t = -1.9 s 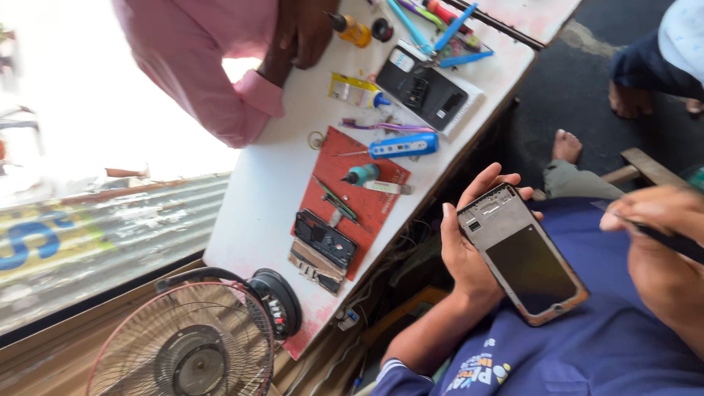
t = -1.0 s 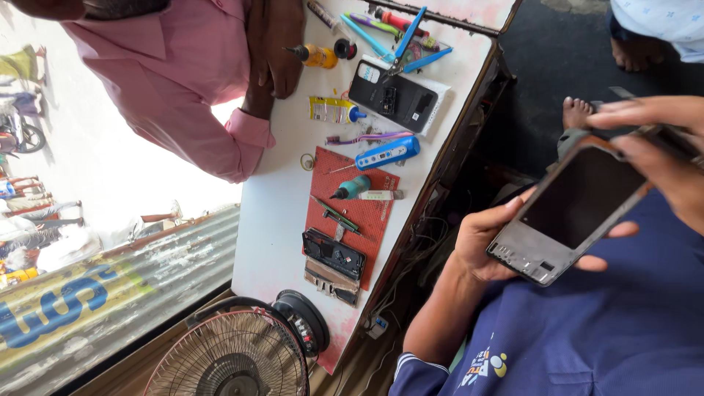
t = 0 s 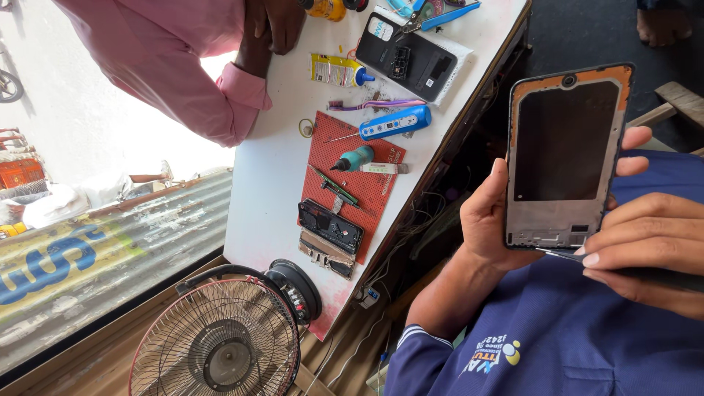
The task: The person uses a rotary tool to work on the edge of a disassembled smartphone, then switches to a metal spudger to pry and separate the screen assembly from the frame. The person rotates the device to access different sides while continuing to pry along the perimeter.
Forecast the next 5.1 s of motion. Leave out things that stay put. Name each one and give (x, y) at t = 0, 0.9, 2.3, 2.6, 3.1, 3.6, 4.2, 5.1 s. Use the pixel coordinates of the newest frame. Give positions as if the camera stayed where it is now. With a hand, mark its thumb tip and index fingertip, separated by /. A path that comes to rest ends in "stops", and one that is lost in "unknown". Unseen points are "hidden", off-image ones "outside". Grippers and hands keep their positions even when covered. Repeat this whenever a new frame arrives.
disassembled smartphone frame: (564, 158) (566, 159) (579, 169) (571, 171) (570, 174) (570, 223) (569, 229) (541, 243)
black metal tweezers: (638, 273) (635, 259) (612, 263) (596, 260) (600, 246) (586, 299) (570, 295) (638, 209)
left hand: (495, 155)/(586, 125) (501, 146)/(588, 113) (519, 149)/(605, 149) (513, 155)/(585, 150) (511, 163)/(578, 158) (529, 211)/(560, 225) (533, 213)/(561, 228) (517, 213)/(564, 228)
right hand: (594, 280)/(592, 259) (585, 269)/(563, 241) (574, 254)/(562, 234) (557, 250)/(552, 239) (562, 243)/(555, 225) (565, 297)/(539, 274) (552, 304)/(524, 272) (595, 207)/(599, 190)

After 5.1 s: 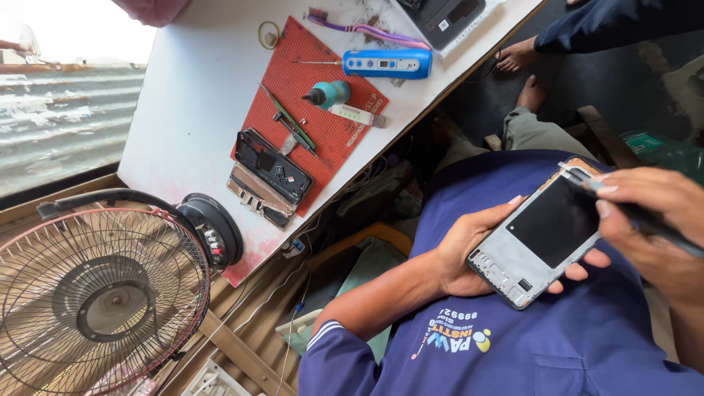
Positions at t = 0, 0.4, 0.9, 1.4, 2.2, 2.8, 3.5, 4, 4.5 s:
disassembled smartphone frame: (541, 231) (552, 231) (552, 228) (554, 230) (548, 227) (546, 223) (544, 225) (543, 224) (556, 217)
black metal tweezers: (640, 216) (662, 210) (661, 210) (663, 195) (655, 211) (664, 186) (655, 185) (604, 227) (554, 275)
left hand: (521, 195)/(574, 221) (525, 196)/(576, 225) (522, 197)/(576, 222) (524, 194)/(577, 222) (520, 188)/(573, 216) (519, 187)/(571, 216) (515, 191)/(565, 218) (518, 190)/(565, 215) (516, 193)/(555, 215)
right hand: (596, 204)/(610, 190) (613, 195)/(631, 183) (622, 198)/(650, 182) (627, 179)/(645, 175) (607, 184)/(620, 179) (594, 181)/(607, 179) (589, 181)/(602, 179) (560, 216)/(573, 208) (523, 281)/(516, 256)

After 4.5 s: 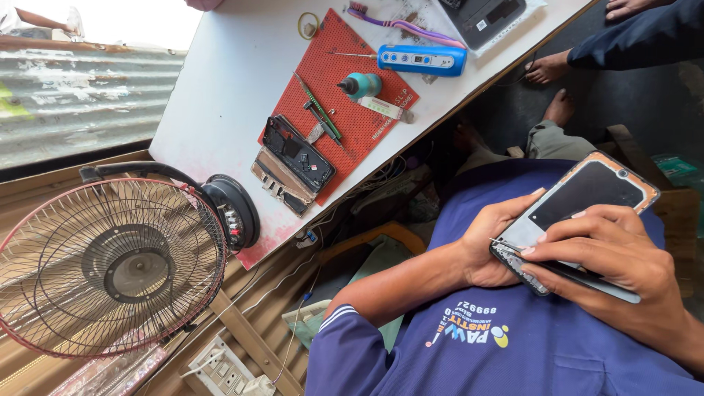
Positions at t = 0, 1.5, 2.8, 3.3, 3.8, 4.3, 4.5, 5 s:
disassembled smartphone frame: (574, 220) (574, 216) (562, 224) (563, 228) (562, 231) (562, 232) (562, 230) (537, 168)
black metal tweezers: (570, 273) (597, 245) (669, 198) (686, 190) (676, 195) (663, 199) (661, 199) (674, 178)
left hand: (535, 195)/(574, 217) (533, 192)/(571, 214) (535, 189)/(589, 216) (534, 191)/(585, 222) (535, 193)/(587, 226) (539, 191)/(588, 226) (537, 193)/(589, 225) (480, 136)/(565, 149)
right hand: (538, 278)/(533, 252) (557, 243)/(557, 217) (627, 174)/(647, 163) (634, 174)/(644, 159) (629, 186)/(643, 175) (618, 193)/(628, 180) (615, 198)/(624, 181) (645, 188)/(655, 182)

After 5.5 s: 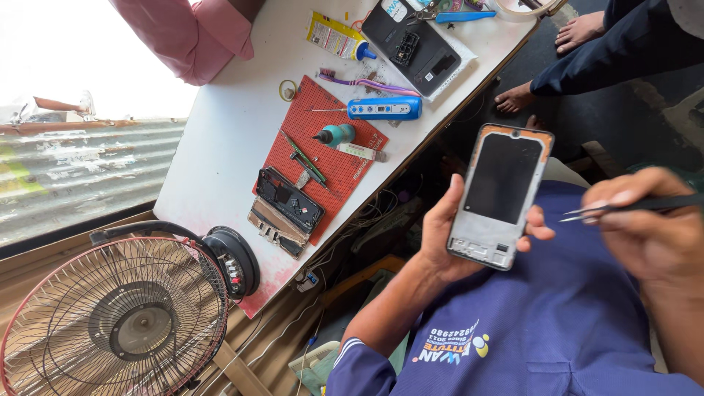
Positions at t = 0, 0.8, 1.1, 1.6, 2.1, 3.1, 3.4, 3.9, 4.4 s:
disassembled smartphone frame: (500, 196) (528, 237) (530, 243) (527, 242) (529, 244) (524, 250) (521, 251) (485, 269) (471, 249)
black metal tweezers: (636, 207) (663, 215) (643, 226) (632, 224) (621, 213) (621, 220) (617, 238) (615, 223) (582, 239)
left hand: (452, 171)/(522, 191) (484, 200)/(546, 223) (495, 209)/(552, 230) (494, 210)/(549, 229) (501, 215)/(551, 236) (491, 218)/(541, 251) (490, 215)/(540, 250) (471, 227)/(502, 280) (412, 209)/(444, 212)
right hand: (622, 219)/(631, 213) (608, 200)/(623, 180) (595, 199)/(607, 188) (587, 199)/(598, 189) (577, 196)/(592, 171) (570, 208)/(575, 188) (574, 221)/(570, 201) (571, 217)/(559, 207) (530, 245)/(528, 240)

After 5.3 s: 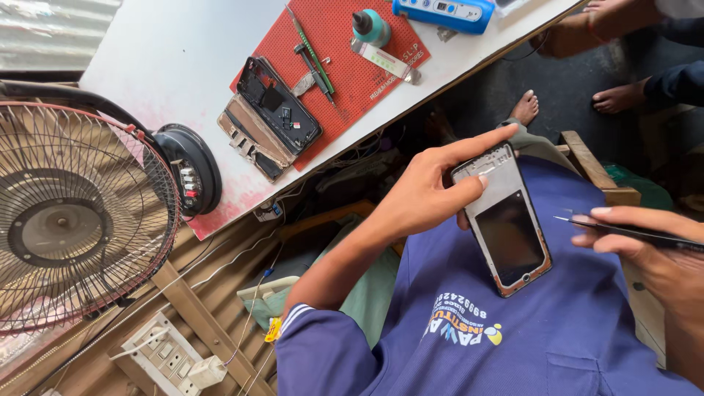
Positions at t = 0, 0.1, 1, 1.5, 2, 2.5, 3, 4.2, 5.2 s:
disassembled smartphone frame: (502, 219) (506, 220) (541, 190) (543, 178) (535, 171) (539, 167) (529, 157) stops
black metal tweezers: (634, 232) (639, 239) (646, 248) (647, 253) (647, 246) (645, 240) (633, 247) (650, 218) (659, 216)
left hand: (480, 185)/(514, 129) (491, 180)/(522, 129) (508, 123)/(576, 105) (510, 99)/(578, 88) (503, 90)/(571, 81) (502, 84)/(575, 75) (490, 77)/(559, 66) (488, 70)/(564, 62) (478, 68)/(555, 64)
right hand: (611, 230)/(598, 212) (603, 241)/(601, 216) (586, 224)/(596, 203) (585, 229)/(598, 214) (586, 225)/(598, 211) (585, 219)/(598, 204) (573, 231)/(585, 213) (593, 204)/(600, 190) (600, 205)/(605, 195)

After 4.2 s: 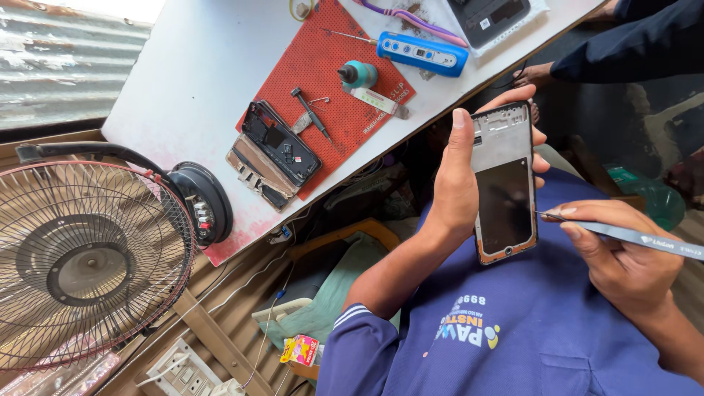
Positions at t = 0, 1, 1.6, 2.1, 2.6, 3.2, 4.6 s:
black metal tweezers: (621, 233) (626, 233) (623, 232) (623, 232) (622, 233) (622, 240) (608, 244)
left hand: (453, 113)/(523, 99) (443, 112)/(514, 102) (454, 115)/(526, 101) (452, 114)/(520, 103) (455, 114)/(523, 103) (438, 110)/(509, 93) (450, 105)/(517, 91)
right hand: (570, 223)/(574, 209) (572, 225)/(576, 215) (571, 220)/(573, 215) (578, 226)/(580, 217) (574, 224)/(576, 216) (565, 226)/(569, 214) (549, 222)/(558, 204)

